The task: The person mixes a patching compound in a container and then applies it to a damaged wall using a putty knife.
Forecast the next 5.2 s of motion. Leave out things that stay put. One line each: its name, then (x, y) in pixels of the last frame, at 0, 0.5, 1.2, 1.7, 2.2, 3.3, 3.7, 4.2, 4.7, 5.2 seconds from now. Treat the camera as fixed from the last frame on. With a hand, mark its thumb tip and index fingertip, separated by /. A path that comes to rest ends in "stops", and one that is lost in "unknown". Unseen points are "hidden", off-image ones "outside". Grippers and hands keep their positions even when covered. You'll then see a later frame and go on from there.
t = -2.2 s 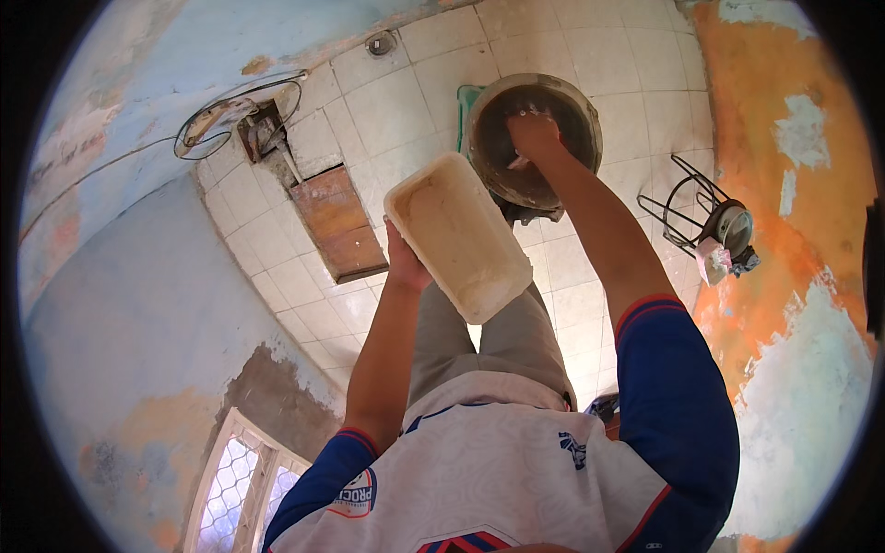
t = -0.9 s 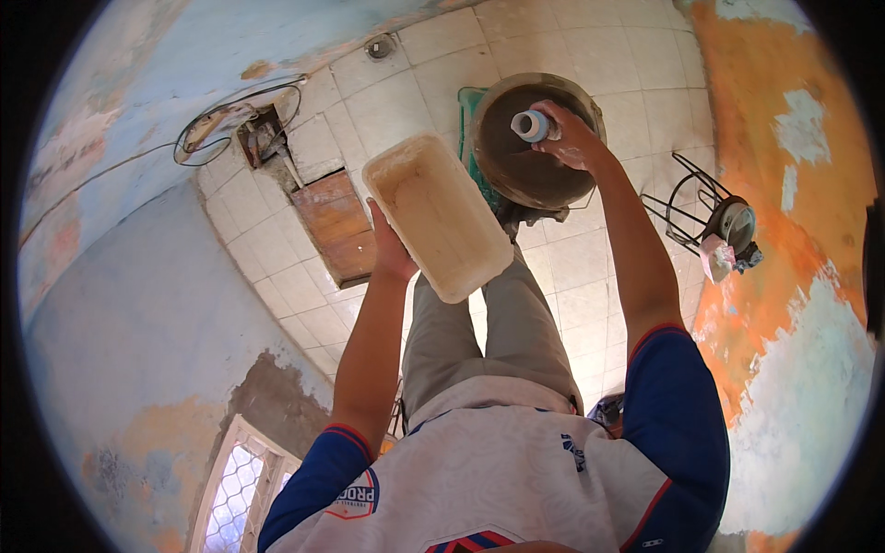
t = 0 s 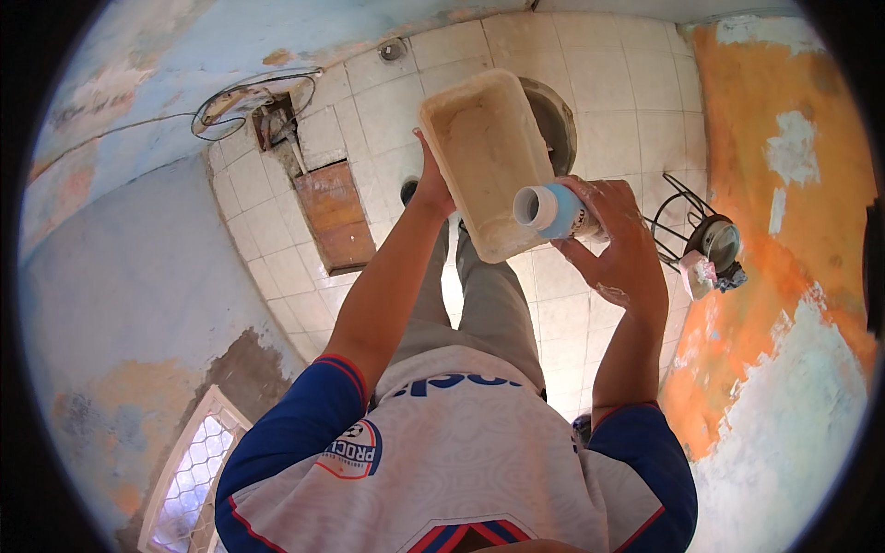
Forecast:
beige rectangular plastic tub: (489, 163) (507, 175) (414, 204) (399, 240) (381, 253) (388, 220) (355, 277) (305, 237) (197, 279) (170, 294)
small blue and white plastic bottle: (556, 212) (570, 230) (562, 139) (495, 116) (495, 118) (495, 118) hidden hidden hidden hidden
red plastic putty scraper: hidden hidden (517, 159) (517, 159) (516, 164) (522, 141) (651, 203) hidden (138, 540) (98, 469)
left hand: (418, 128)/(481, 116) (442, 130)/(502, 119) (393, 156)/(439, 134) (373, 200)/(415, 177) (351, 222)/(387, 198) (354, 207)/(395, 172) (274, 198)/(401, 94) (209, 238)/(228, 178) (154, 277)/(157, 234) (142, 291)/(141, 255)
right hand: (562, 242)/(567, 182) (579, 259)/(580, 201) (547, 150)/(566, 124) (514, 135)/(516, 112) (522, 150)/(527, 146) (540, 156)/(542, 139) (630, 167)/(636, 145) unknown

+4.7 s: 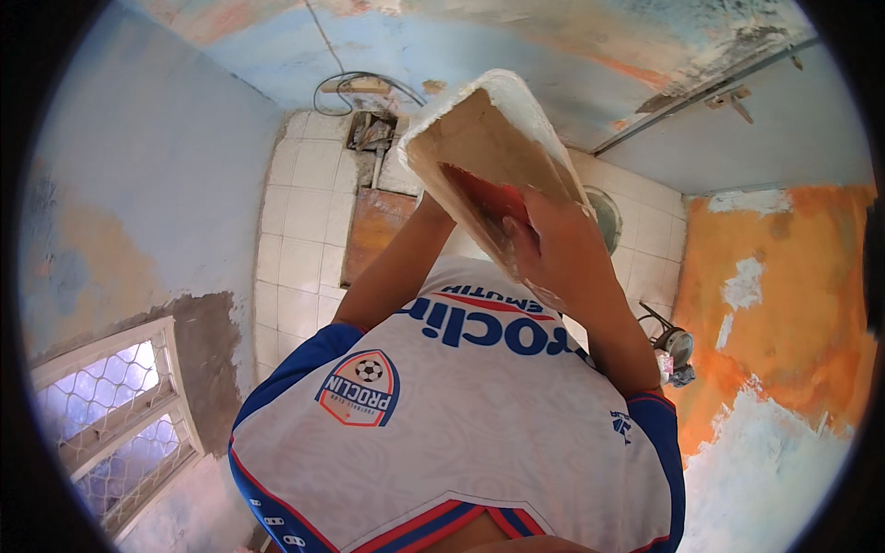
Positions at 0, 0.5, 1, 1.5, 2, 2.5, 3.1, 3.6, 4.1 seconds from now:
beige rectangular plastic tub: (491, 163) (409, 154) (404, 152) (407, 153) (408, 160) (406, 159) (406, 162) (406, 155) (398, 151)
red plastic putty scraper: (491, 198) (269, 121) (264, 131) (298, 114) (298, 127) (303, 125) (302, 131) (300, 116) (294, 104)
left hand: (435, 131)/(486, 118) (355, 131)/(405, 110) (336, 133)/(387, 109) (337, 136)/(391, 110) (334, 139)/(385, 117) (333, 138)/(384, 117) (333, 137)/(381, 118) stops
right hand: (511, 225)/(510, 196) (398, 164)/(400, 142) (373, 172)/(377, 153) (395, 155)/(394, 136) (379, 170)/(383, 151) (375, 169)/(382, 151) (379, 171)/(389, 157) (372, 158)/(384, 146) (366, 146)/(374, 138)

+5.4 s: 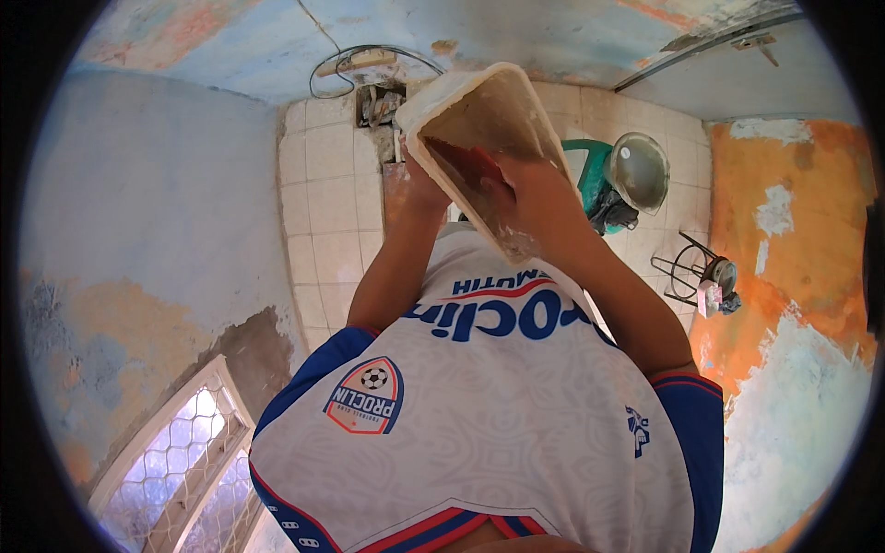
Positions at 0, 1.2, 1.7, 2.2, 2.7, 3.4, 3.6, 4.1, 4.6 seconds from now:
beige rectangular plastic tub: (487, 155) (484, 158) (485, 157) (502, 177) (500, 171) (506, 177) (501, 177) (479, 137) (458, 104)
red plastic putty scraper: (469, 165) (475, 151) (469, 155) (490, 148) (483, 174) (477, 161) (472, 160) (462, 129) (431, 95)
left hand: (397, 133)/(452, 103) (396, 144)/(453, 114) (418, 145)/(468, 125) (447, 159)/(497, 140) (431, 159)/(480, 140) (430, 156)/(479, 131) (422, 157)/(469, 128) (397, 142)/(442, 104) (386, 122)/(408, 92)
right hand: (490, 181)/(483, 160) (489, 183)/(490, 165) (484, 181)/(494, 171) (501, 185)/(502, 171) (499, 193)/(501, 186) (486, 180)/(489, 169) (488, 174)/(493, 166) (479, 146)/(478, 137) (472, 108)/(453, 96)

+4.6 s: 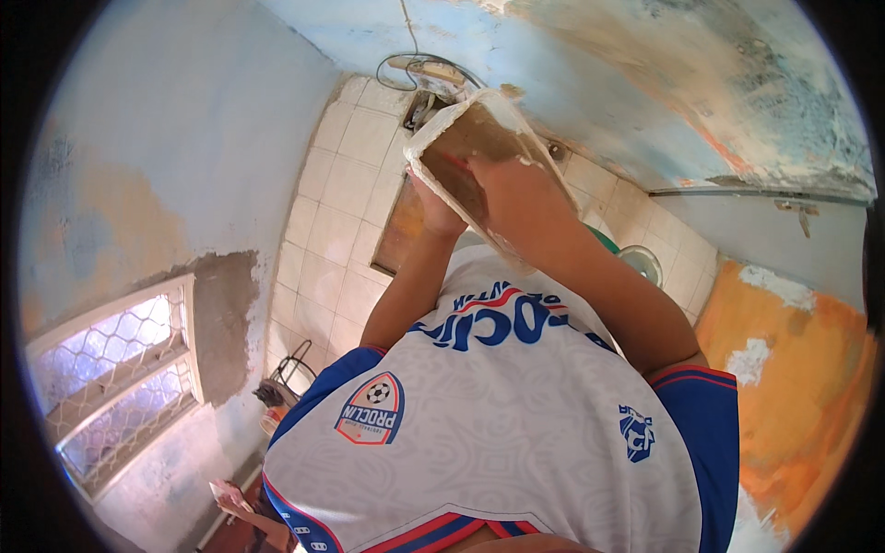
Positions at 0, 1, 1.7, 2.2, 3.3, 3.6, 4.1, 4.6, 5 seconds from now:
beige rectangular plastic tub: (487, 173) (278, 140) (220, 132) (227, 103) (196, 90) (196, 86) (200, 83) (197, 74) (191, 74)
red plastic putty scraper: (459, 169) (218, 136) (182, 135) (176, 104) (175, 86) (172, 89) (176, 89) (175, 75) (179, 72)
left hand: (418, 162)/(449, 141) (240, 144)/(258, 123) (194, 151)/(206, 125) (200, 123)/(209, 103) (174, 100)/(190, 78) (178, 89)/(190, 72) (180, 83)/(199, 66) (172, 82)/(200, 60) (167, 78)/(197, 56)
right hand: (488, 196)/(478, 176) (223, 140)/(226, 127) (186, 137)/(188, 128) (181, 106)/(182, 97) (173, 95)/(177, 87) (173, 96)/(177, 84) (175, 94)/(181, 85) (172, 80)/(180, 68) (177, 83)/(179, 68)

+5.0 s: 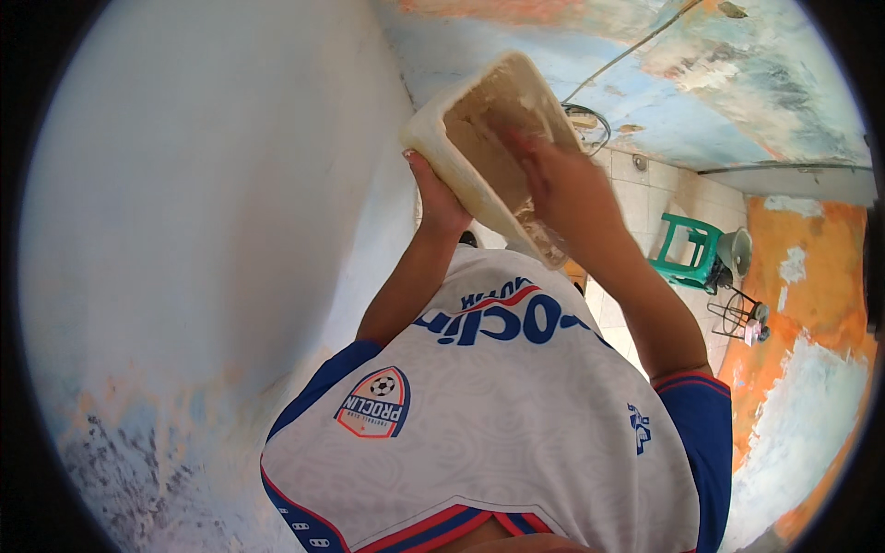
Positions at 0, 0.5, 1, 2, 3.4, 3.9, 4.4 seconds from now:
beige rectangular plastic tub: (498, 152) (493, 132) (494, 125) (498, 124) (485, 123) (504, 131) (574, 99)
red plastic putty scraper: (520, 148) (555, 118) (562, 109) (551, 104) (525, 75) (531, 89) (573, 85)
left hand: (400, 155)/(447, 112) (397, 142)/(444, 103) (401, 137)/(449, 100) (398, 137)/(444, 94) (384, 140)/(432, 92) (394, 133)/(448, 86) (477, 96)/(512, 57)
right hand: (534, 176)/(514, 138) (567, 142)/(563, 121) (573, 134)/(564, 103) (567, 121)/(567, 95) (539, 103)/(512, 51) (549, 129)/(548, 101) (592, 112)/(584, 94)

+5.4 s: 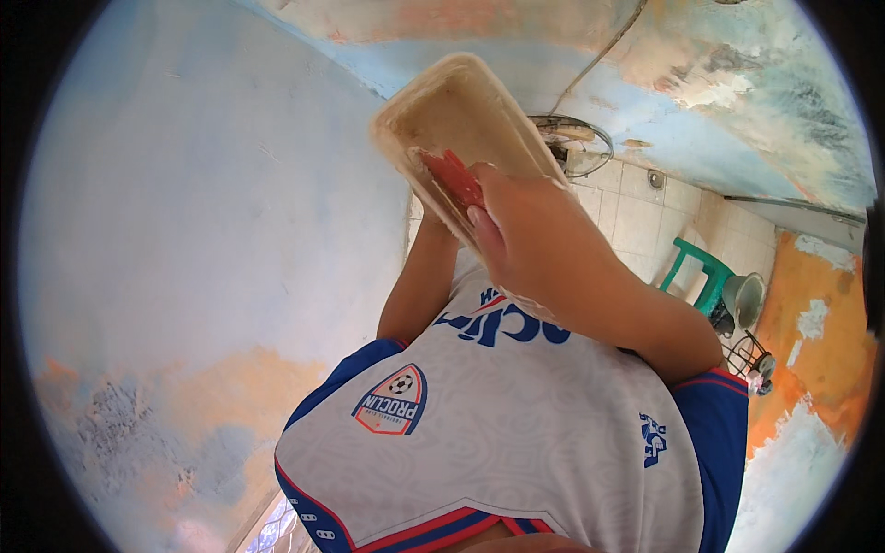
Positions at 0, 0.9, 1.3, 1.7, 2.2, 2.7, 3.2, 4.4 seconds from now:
beige rectangular plastic tub: (467, 155) (417, 123) hidden hidden hidden hidden hidden hidden
red plastic putty scraper: (455, 180) (380, 112) (359, 116) (322, 128) (317, 129) (321, 130) (292, 123) (290, 144)
left hand: (417, 151)/(461, 129) (362, 110)/(409, 86) unknown
right hand: (474, 212)/(486, 197) (377, 126)/(399, 120) (360, 134)/(381, 128) (321, 150)/(339, 140) (320, 150)/(337, 134) (325, 155)/(337, 128) (291, 148)/(305, 134) (287, 164)/(295, 141)

